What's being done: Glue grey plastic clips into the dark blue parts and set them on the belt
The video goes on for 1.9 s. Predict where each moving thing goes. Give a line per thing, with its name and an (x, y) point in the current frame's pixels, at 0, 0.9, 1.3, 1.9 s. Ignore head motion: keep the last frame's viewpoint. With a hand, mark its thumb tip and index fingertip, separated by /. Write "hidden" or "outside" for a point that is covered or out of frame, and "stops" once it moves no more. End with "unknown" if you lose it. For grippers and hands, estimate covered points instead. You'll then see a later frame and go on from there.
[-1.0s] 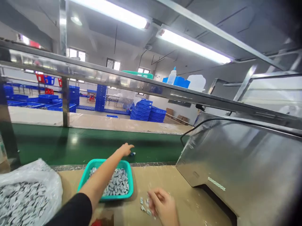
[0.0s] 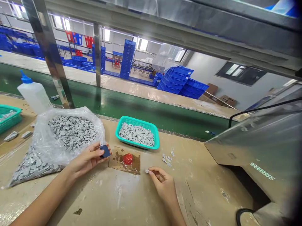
dark blue part with grey tip: (105, 151) (104, 151) (105, 151) (117, 163)
small grey plastic clip: (147, 171) (139, 164) stops
left hand: (106, 152)/(106, 145) (105, 149)/(110, 145) (105, 152)/(109, 143) (118, 167)/(114, 162)
right hand: (150, 169)/(148, 170) (141, 165)/(140, 166) (141, 165)/(140, 166) (141, 164)/(139, 164)

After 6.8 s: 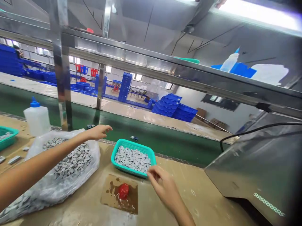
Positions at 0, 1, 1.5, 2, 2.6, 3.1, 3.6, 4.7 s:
dark blue part with grey tip: (134, 138) (102, 210) outside outside (95, 182) (106, 183) (108, 179) (111, 198)
small grey plastic clip: hidden (134, 204) hidden hidden (134, 201) (134, 200) (133, 200) (117, 199)
left hand: (108, 135)/(113, 131) (112, 223)/(115, 208) outside outside (94, 185)/(102, 171) (102, 189)/(105, 185) (100, 194)/(106, 175) (107, 214)/(116, 210)
right hand: (149, 176)/(147, 177) (133, 205)/(131, 195) unknown

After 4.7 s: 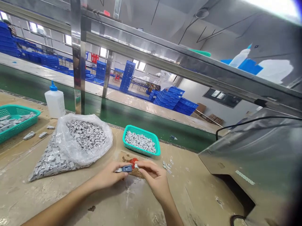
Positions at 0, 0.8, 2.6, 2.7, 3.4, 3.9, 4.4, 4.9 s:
dark blue part with grey tip: (126, 169) (126, 170) (107, 118) stops
dark blue part with grey tip: (173, 137) (173, 137) (155, 123) (155, 120) (121, 160) (118, 160) (126, 161) (128, 167)
small grey plastic clip: hidden hidden hidden (155, 185) (149, 180) (144, 170) (146, 167) (132, 166)
left hand: (129, 175)/(135, 173) (132, 166)/(135, 169) (159, 125)/(157, 125) (156, 125)/(156, 123) (124, 158)/(122, 157) (118, 150)/(121, 154) (126, 165)/(124, 163) (129, 171)/(130, 169)
right hand: (141, 168)/(137, 165) (137, 173)/(131, 165) unknown

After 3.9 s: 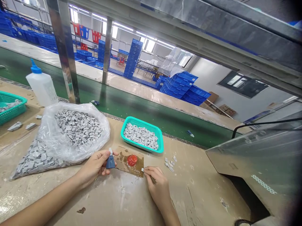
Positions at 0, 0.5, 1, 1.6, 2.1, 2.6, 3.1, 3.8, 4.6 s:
dark blue part with grey tip: (110, 161) (120, 162) (122, 169) (113, 186) (105, 216) (106, 222) outside (126, 137) (124, 105)
small grey plastic clip: (143, 169) (145, 167) (127, 170) (122, 180) (122, 202) (121, 210) (134, 210) hidden hidden
left hand: (111, 149)/(117, 151) (120, 167)/(119, 163) (122, 174)/(125, 171) (122, 187)/(119, 183) (120, 207)/(120, 199) (119, 212)/(127, 206) (136, 219)/(141, 210) (127, 135)/(130, 130) (140, 112)/(140, 110)
right hand: (148, 172)/(142, 173) (150, 170)/(145, 171) (133, 175)/(128, 175) (127, 191)/(120, 185) (126, 205)/(119, 210) (125, 206)/(125, 183) (137, 213)/(144, 198) (156, 153)/(155, 145) (150, 141)/(146, 141)

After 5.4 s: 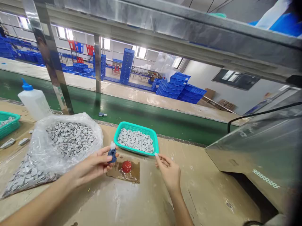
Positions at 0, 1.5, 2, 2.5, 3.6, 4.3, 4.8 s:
dark blue part with grey tip: (112, 154) (111, 167) (113, 170) (113, 174) (98, 156) (117, 111) (113, 116)
small grey plastic clip: (156, 155) (139, 167) (136, 163) (117, 175) hidden hidden hidden
left hand: (115, 157)/(119, 148) (112, 169)/(117, 162) (115, 176)/(117, 167) (114, 179)/(116, 172) (100, 153)/(105, 148) (121, 110)/(120, 111) (117, 117)/(116, 116)
right hand: (155, 156)/(154, 156) (141, 168)/(137, 168) (139, 166)/(136, 165) (120, 178)/(117, 175) (138, 139)/(137, 141) (161, 161)/(161, 158) (163, 165)/(163, 169)

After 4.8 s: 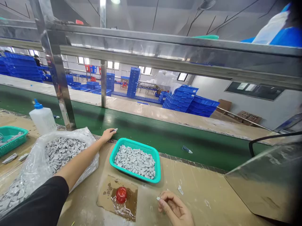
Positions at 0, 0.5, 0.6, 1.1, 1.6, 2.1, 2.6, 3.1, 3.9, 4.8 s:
dark blue part with grey tip: (114, 131) (112, 132) (112, 133) (100, 130) (100, 130) (100, 130) (100, 130) (100, 130) (100, 130) hidden
dark blue part with grey tip: (187, 149) (187, 149) (187, 149) (190, 152) (198, 154) (70, 201) (64, 196) (77, 218) (82, 205) (81, 211)
small grey plastic clip: (159, 198) (162, 192) (163, 192) (161, 206) (154, 214) (138, 209) (126, 209) (129, 208) (127, 200) (87, 209)
left hand: (116, 132)/(115, 131) (114, 134)/(113, 132) (115, 133)/(113, 131) (177, 149)/(176, 146) (171, 137)/(167, 134) (94, 170)/(98, 164) (75, 193)/(87, 176) (78, 221)/(90, 209) (89, 214)/(92, 205) (84, 216)/(90, 208)
right hand: (159, 198)/(161, 204) (164, 196)/(163, 190) (166, 197)/(164, 191) (161, 209)/(162, 206) (157, 213)/(153, 216) (140, 211)/(139, 210) (131, 212)/(130, 213) (131, 210)/(130, 212) (127, 200)/(130, 205) outside/(82, 206)

